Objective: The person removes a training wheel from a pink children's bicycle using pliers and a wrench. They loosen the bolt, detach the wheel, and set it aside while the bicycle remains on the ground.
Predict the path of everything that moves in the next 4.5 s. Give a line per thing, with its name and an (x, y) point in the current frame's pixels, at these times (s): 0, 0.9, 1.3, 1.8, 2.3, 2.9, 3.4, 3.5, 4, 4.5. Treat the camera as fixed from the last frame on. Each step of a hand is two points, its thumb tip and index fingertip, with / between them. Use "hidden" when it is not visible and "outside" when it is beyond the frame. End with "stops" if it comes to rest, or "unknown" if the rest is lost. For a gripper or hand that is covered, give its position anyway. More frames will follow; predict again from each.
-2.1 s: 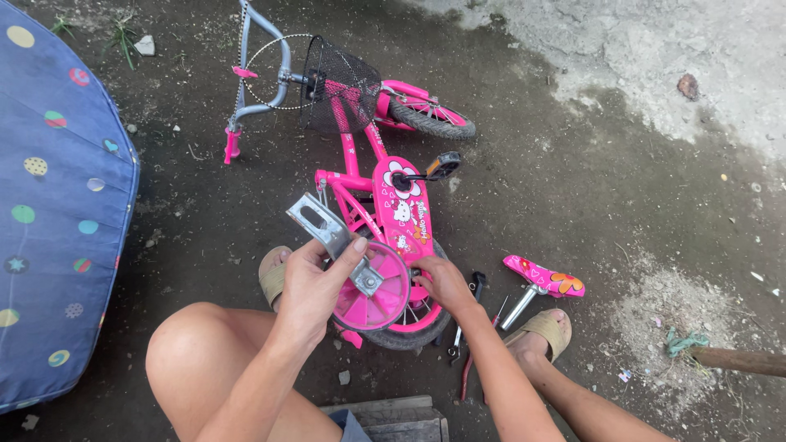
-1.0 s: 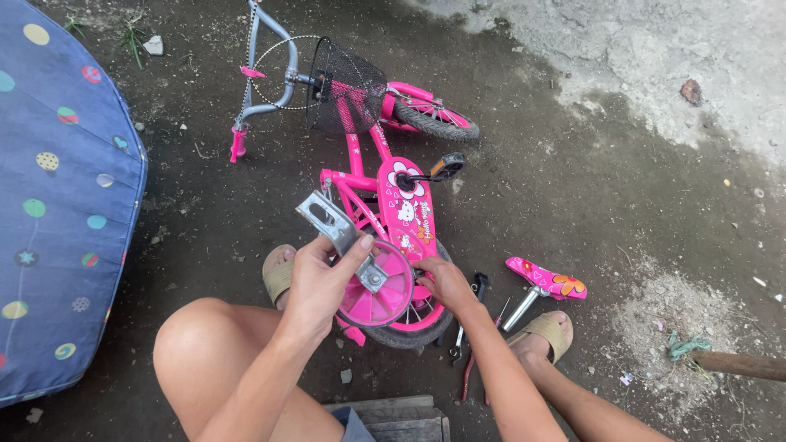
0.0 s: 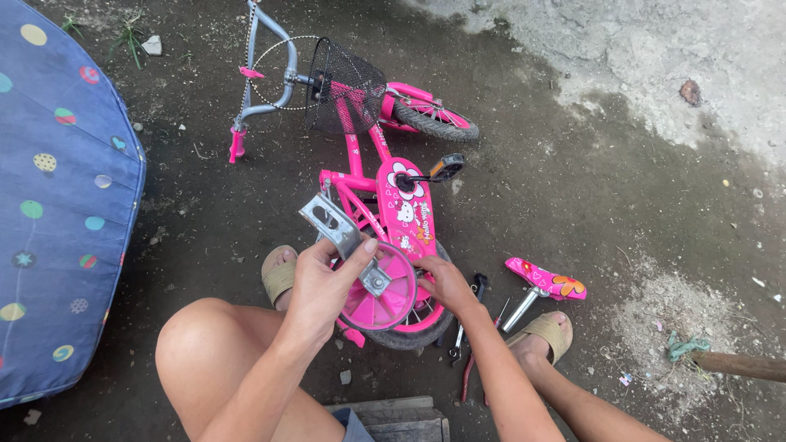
pink training wheel with metal bracket: (371, 277) (368, 276) (392, 282) (422, 277) (428, 276) (409, 272) (412, 272) (410, 269) (401, 253) (403, 261)
silver ring wrench: (459, 338) (459, 338) (459, 338) (472, 306) (498, 261) (469, 309) (458, 304) (458, 300) (419, 302) (436, 298)
left hand: (370, 245)/(373, 244) (363, 244)/(369, 246) (379, 248)/(387, 241) (414, 248)/(422, 251) (427, 251)/(429, 246) (399, 236)/(413, 238) (424, 260)/(421, 253) (422, 259)/(419, 252) (395, 241)/(396, 239) (395, 245)/(405, 251)
right hand: (417, 283)/(412, 262) (483, 260)/(485, 258) (474, 331)/(473, 334) (456, 331)/(469, 325) (492, 279)/(478, 280) (472, 333)/(465, 335) (480, 316)/(487, 324) (484, 309)/(490, 319) (430, 327)/(427, 351) (451, 315)/(459, 340)

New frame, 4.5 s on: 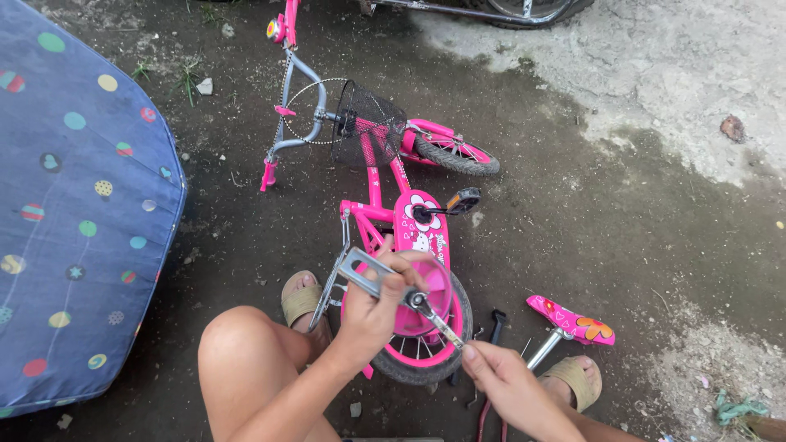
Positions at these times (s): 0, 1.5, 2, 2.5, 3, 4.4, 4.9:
pink training wheel with metal bracket: (408, 292) (393, 300) (398, 330) (399, 348) (401, 342) (407, 311) (437, 318)
silver ring wrench: (446, 330) (422, 338) (448, 354) (448, 369) (455, 363) (438, 352) (498, 309)
left hand: (398, 277)/(412, 283) (365, 265)/(370, 298) (437, 308)/(422, 338) (432, 305)/(418, 334) (420, 299)/(408, 328) (387, 289)/(390, 320) (369, 299)/(382, 320)
right hand: (466, 349)/(475, 376) (440, 355)/(449, 382) (468, 355)/(483, 361) (470, 371)/(489, 374) (475, 364)/(496, 372) (452, 359)/(463, 382) (463, 329)/(456, 327)

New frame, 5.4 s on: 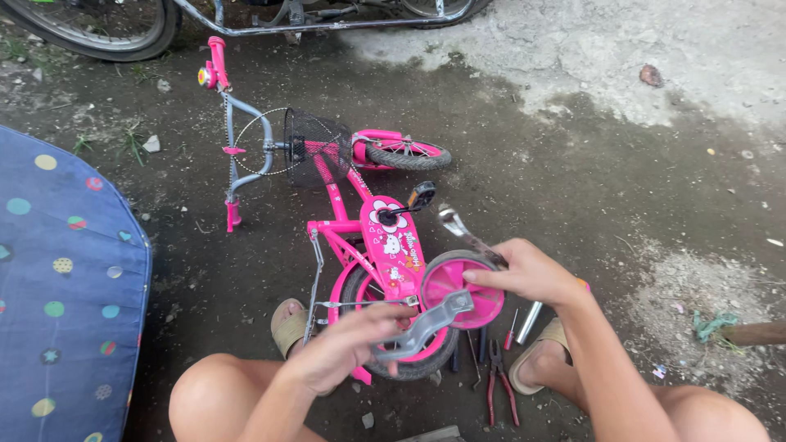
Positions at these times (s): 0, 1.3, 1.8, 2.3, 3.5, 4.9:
pink training wheel with metal bracket: (458, 295) (406, 331) (407, 326) (414, 329) (392, 291) (389, 295)
silver ring wrench: (476, 243) (432, 322) (431, 328) (433, 331) (410, 304) (401, 326)
left hand: (387, 324)/(414, 316) (405, 375)/(408, 354) (407, 369)/(412, 354) (406, 372)/(408, 354) (404, 337)/(404, 328) (399, 339)/(398, 328)
right hand: (471, 279)/(475, 279) (458, 328)/(469, 326) (460, 335)/(473, 337) (455, 330)/(481, 319) (437, 314)/(435, 338) (428, 334)/(420, 344)

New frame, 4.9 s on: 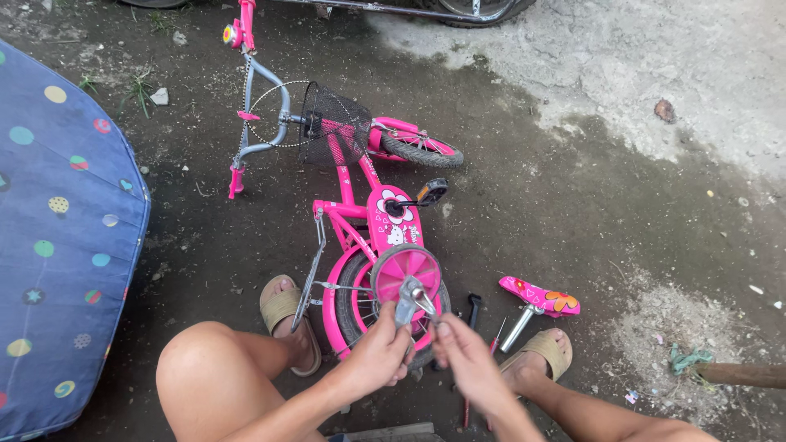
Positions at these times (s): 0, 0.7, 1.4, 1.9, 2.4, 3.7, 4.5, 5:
pink training wheel with metal bracket: (405, 282) (412, 300) (405, 280) (414, 273) (416, 273) (405, 281) (413, 296) (418, 301)
silver ring wrench: (431, 313) (442, 308) (478, 372) (450, 355) stops
red-handled pliers: (470, 408) (470, 408) (470, 408) (501, 326) (509, 337) (505, 342) (568, 281) (595, 299)
left hand: (411, 327)/(409, 316) (411, 340)/(407, 318) (414, 326)/(403, 309) (419, 321)/(412, 311) (424, 320)/(414, 304) (413, 321)/(404, 304) (419, 340)/(418, 322) (420, 346)/(417, 326)
right hand: (439, 326)/(429, 335) (446, 306)/(458, 304) (471, 351)/(468, 352) (475, 342)/(480, 346) (522, 353)/(520, 359) (497, 350)/(494, 355) (526, 320)/(526, 298) (534, 327)/(511, 306)

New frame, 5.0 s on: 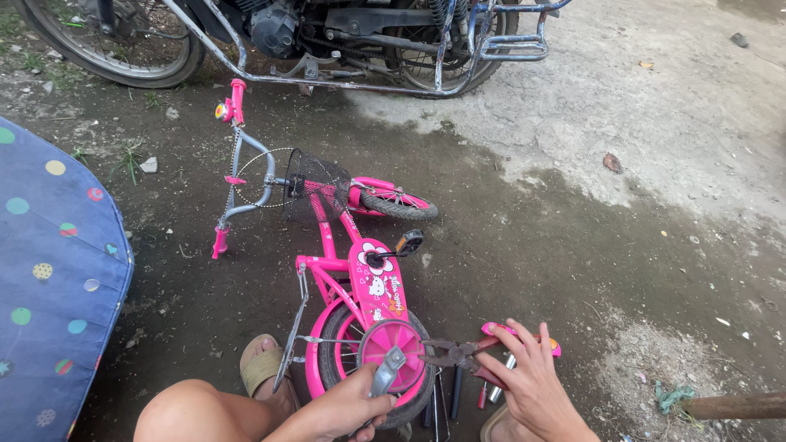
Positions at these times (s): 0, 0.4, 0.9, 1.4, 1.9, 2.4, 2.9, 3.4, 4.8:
pink training wheel with metal bracket: (393, 357) (396, 361) (396, 359) (398, 366) (397, 372) (384, 345) (398, 366) (407, 376) (408, 378)
red-handled pliers: (465, 355) (463, 359) (459, 354) (448, 356) (443, 365) (418, 370) (447, 366) (452, 358) (452, 362)
left hand: (396, 404)/(394, 383) (396, 408)/(393, 391) (394, 405)/(387, 394) (396, 414)/(395, 389) (396, 419)/(399, 388) (397, 393)/(387, 358) (395, 416)/(397, 378) (392, 429)/(400, 396) (390, 430)/(396, 397)
right hand: (504, 376)/(481, 356) (498, 373)/(481, 351) (511, 358)/(474, 340) (504, 357)/(458, 341) (495, 364)/(471, 360) (432, 395)/(442, 391) (488, 389)/(470, 361) (495, 353)/(467, 339) (500, 355)/(467, 342)

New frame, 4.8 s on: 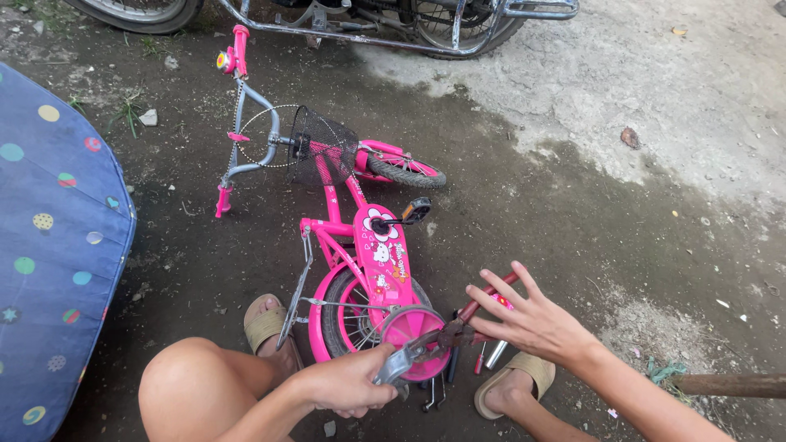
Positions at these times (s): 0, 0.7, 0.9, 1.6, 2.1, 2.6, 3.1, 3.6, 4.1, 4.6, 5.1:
pink training wheel with metal bracket: (411, 345) (399, 329) (396, 315) (404, 344) (400, 329) (392, 311) (408, 350) (402, 332) (402, 344) (400, 310) (409, 338)
red-handled pliers: (456, 331) (441, 341) (431, 343) (448, 334) (444, 334) (425, 340) (453, 337) (447, 334) (444, 356) (442, 321) (451, 329)
left hand: (392, 394)/(398, 363) (392, 380)/(388, 338) (400, 369)/(394, 334) (388, 393)/(395, 363) (392, 384)/(394, 354) (398, 363)/(386, 325) (385, 398)/(401, 360) (390, 385)/(399, 354) (384, 391)/(394, 361) (394, 361)/(395, 329) (388, 385)/(401, 352)
right hand: (503, 327)/(472, 313) (491, 385)/(477, 351) (462, 382)/(455, 362) (485, 339)/(471, 318) (487, 342)/(484, 331) (452, 378)/(445, 356) (499, 329)/(476, 321) (486, 340)/(485, 330) (492, 384)/(476, 360) (493, 361)/(468, 323) (494, 318)/(487, 314)

